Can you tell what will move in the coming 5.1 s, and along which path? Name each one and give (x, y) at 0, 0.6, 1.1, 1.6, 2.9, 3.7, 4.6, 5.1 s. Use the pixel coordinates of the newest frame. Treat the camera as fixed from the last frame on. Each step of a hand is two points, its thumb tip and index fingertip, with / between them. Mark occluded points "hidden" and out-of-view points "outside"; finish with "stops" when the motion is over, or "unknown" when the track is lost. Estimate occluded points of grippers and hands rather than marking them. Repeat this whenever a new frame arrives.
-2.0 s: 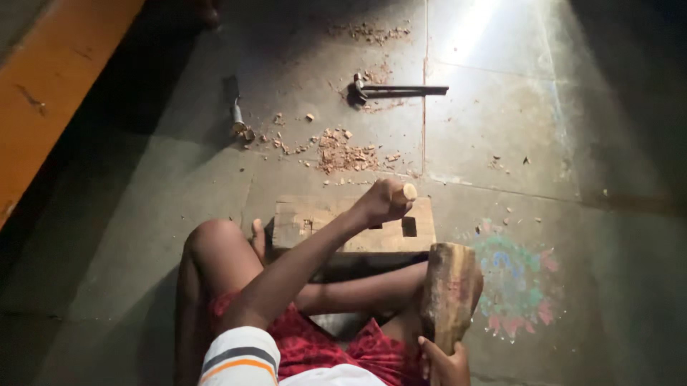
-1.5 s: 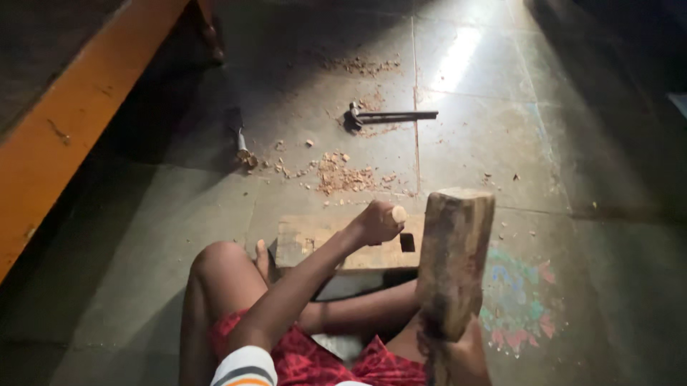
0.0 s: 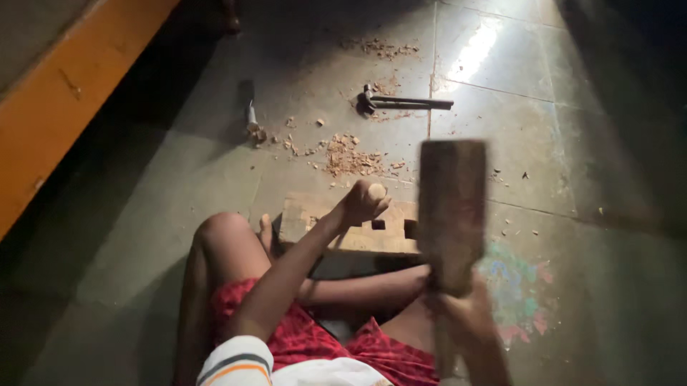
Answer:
wooden mallet: (452, 231) (471, 199) (414, 255) (421, 265) (406, 262) (418, 235) (433, 266) (472, 288)
narrow chisel with round wooden handle: (371, 198) (361, 200) (344, 180) (311, 179) (358, 190) (374, 199) (392, 212) (339, 199)
left hand: (388, 204)/(379, 204) (382, 204)/(375, 202) (363, 179)/(355, 166) (327, 165)/(319, 170) (375, 186)/(369, 188) (387, 203)/(381, 201) (402, 213)/(397, 210) (355, 194)/(348, 200)
right hand: (429, 286)/(435, 275) (438, 270)/(441, 264) (397, 294)/(404, 278) (400, 292)/(408, 292) (390, 291)/(399, 285) (404, 280)/(411, 269) (416, 305)/(425, 289) (442, 307)/(444, 316)

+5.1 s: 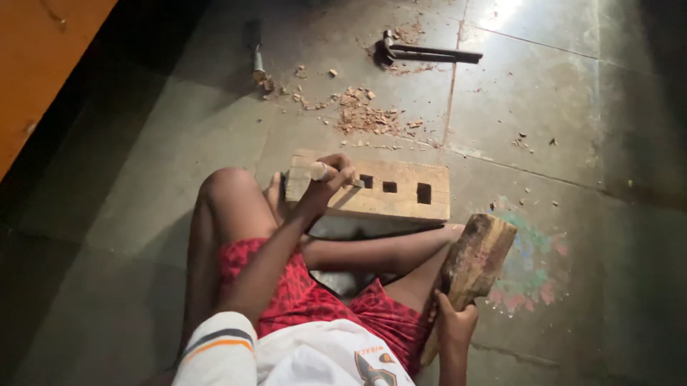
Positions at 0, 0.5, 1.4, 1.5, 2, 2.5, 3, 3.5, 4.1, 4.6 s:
wooden mallet: (471, 272) (454, 261) (452, 262) (451, 263) (438, 215) (421, 204) (447, 250) (445, 263) (444, 257) (441, 257)
narrow chisel with round wooden handle: (334, 176) (349, 158) (348, 158) (350, 157) (371, 166) (369, 172) (367, 177) (362, 172) (371, 167) (345, 158)
left hand: (352, 171)/(343, 177) (369, 157)/(360, 159) (369, 148)/(365, 150) (373, 148)/(369, 152) (396, 160)/(387, 164) (385, 155)/(397, 157) (394, 176)/(382, 182) (384, 176)/(376, 179) (393, 171)/(388, 168) (363, 150)/(358, 154)
right hand: (438, 290)/(440, 299) (426, 289)/(430, 297) (424, 290)/(427, 298) (423, 291)/(427, 298) (409, 278)/(416, 263) (392, 267)/(401, 264) (416, 291)/(424, 281) (421, 293)/(428, 294) (420, 288)/(422, 290) (418, 288)/(422, 290)

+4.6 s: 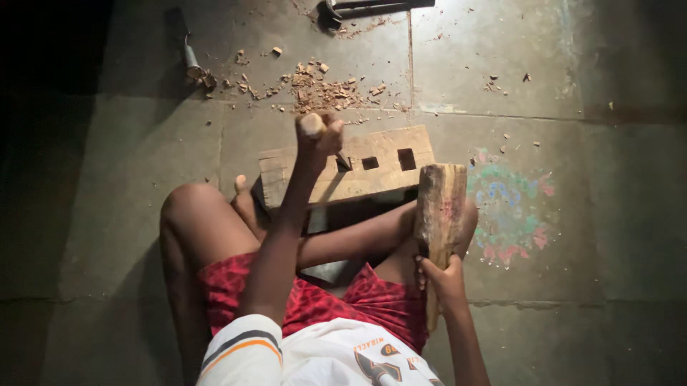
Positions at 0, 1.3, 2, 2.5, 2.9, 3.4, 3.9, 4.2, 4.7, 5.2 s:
wooden mallet: (440, 224) (411, 188) (452, 222) (451, 223) (451, 222) (450, 222) (387, 205) (483, 193) (435, 187) (435, 207)
narrow chisel with round wooden handle: (323, 137) (346, 137) (315, 130) (322, 124) (340, 127) (359, 139) stops
left hand: (340, 125)/(336, 130) (352, 125)/(357, 133) (331, 117)/(327, 113) (336, 107)/(331, 108) (363, 128)/(352, 123) (375, 147)/(367, 128) (374, 166)/(377, 134) (374, 156)/(372, 134) (363, 126)/(375, 136) (380, 139)/(379, 132)
right hand: (420, 259)/(425, 260) (391, 239)/(396, 225) (425, 254)/(429, 260) (424, 256)/(428, 261) (423, 254)/(425, 258) (421, 262)/(425, 265) (381, 264)/(385, 245) (415, 262)/(425, 249) (400, 265)/(423, 235) (410, 265)/(418, 246)

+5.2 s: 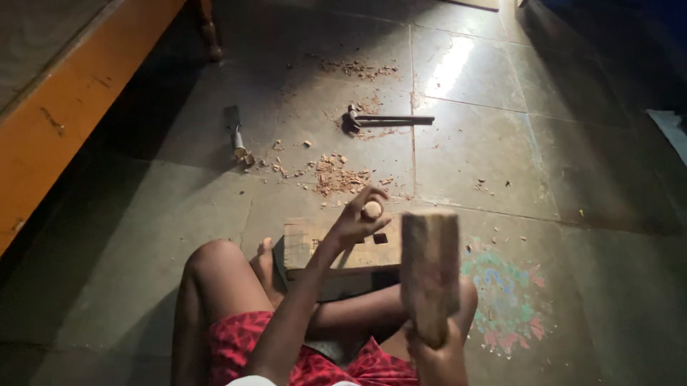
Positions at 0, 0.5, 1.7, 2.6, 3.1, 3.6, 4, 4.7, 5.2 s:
wooden mallet: (430, 279) (450, 310) (439, 307) (434, 308) (428, 312) (424, 250) (391, 238) (401, 282) (405, 323)
narrow chisel with round wooden handle: (370, 214) (385, 254) (314, 194) (344, 195) (351, 187) (356, 198) (356, 203) (356, 212) (378, 181)
left hand: (385, 213)/(384, 208) (398, 243)/(390, 244) (316, 179)/(305, 171) (365, 185)/(352, 183) (373, 175)/(356, 173) (374, 189)/(367, 193) (378, 201)/(372, 201) (375, 210)/(367, 211) (387, 179)/(383, 180)
right hand: (408, 334)/(415, 316) (422, 347)/(434, 346) (416, 341)/(422, 350) (412, 341)/(420, 347) (411, 352)/(415, 355) (411, 341)/(409, 317) (378, 293)/(395, 279) (380, 337)/(390, 319) (389, 369)/(402, 350)

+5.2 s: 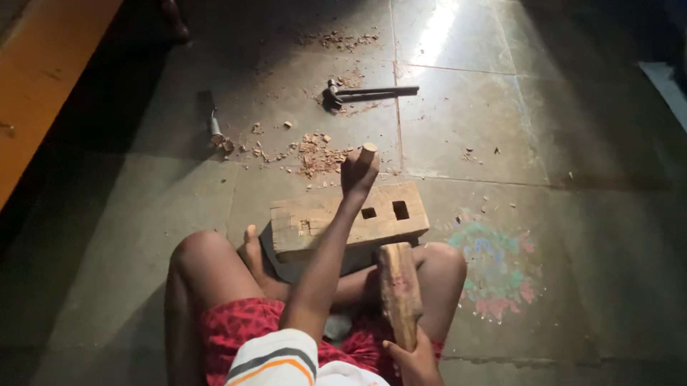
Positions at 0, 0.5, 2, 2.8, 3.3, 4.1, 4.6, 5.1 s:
wooden mallet: (400, 299) (395, 296) (392, 300) (398, 295) (400, 292) (359, 231) (384, 208) (398, 238)
narrow chisel with round wooden handle: (364, 160) (363, 200) (345, 190) (336, 185) (336, 186) (339, 188) (341, 189) (334, 193)
left hand: (373, 157)/(370, 158) (375, 192)/(368, 193) (367, 195)/(362, 191) (349, 190)/(341, 171) (346, 196)/(344, 175) (339, 198)/(340, 203) (344, 196)/(344, 189) (374, 210)/(370, 195)
right hand: (387, 345)/(399, 325) (383, 341)/(392, 321) (380, 342)/(390, 329) (383, 334)/(394, 325) (387, 330)/(397, 321) (361, 302)/(367, 274) (379, 285)/(388, 267) (383, 305)/(391, 278)

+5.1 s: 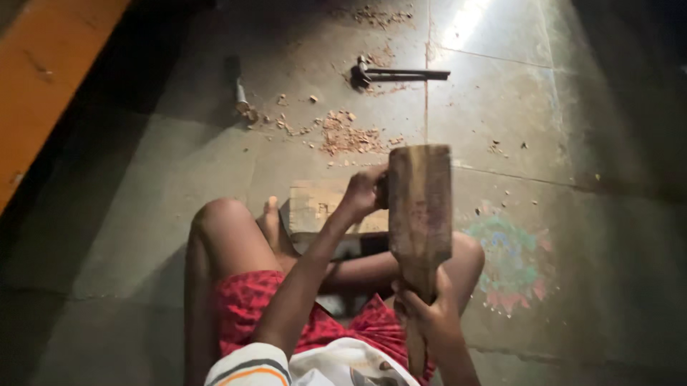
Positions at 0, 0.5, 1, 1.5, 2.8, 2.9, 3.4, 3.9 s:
wooden mallet: (421, 225) (450, 293) (451, 297) (449, 296) (445, 296) (446, 287) (380, 217) (380, 211)
narrow chisel with round wooden handle: (357, 173) (348, 176) (366, 174) (378, 150) (352, 156) (352, 160) hidden hidden
left hand: (397, 194)/(394, 179) (373, 173)/(370, 178) (396, 178)/(391, 172) (401, 145)/(388, 145) (371, 143)/(363, 156) (373, 146)/(366, 158) (369, 161)/(376, 158) (387, 171)/(393, 168)
right hand: (399, 291)/(409, 265) (414, 320)/(423, 317) (425, 334)/(431, 339) (423, 331)/(427, 335) (412, 332)/(425, 330) (413, 329)/(427, 323) (373, 279)/(378, 256) (370, 262)/(384, 235)

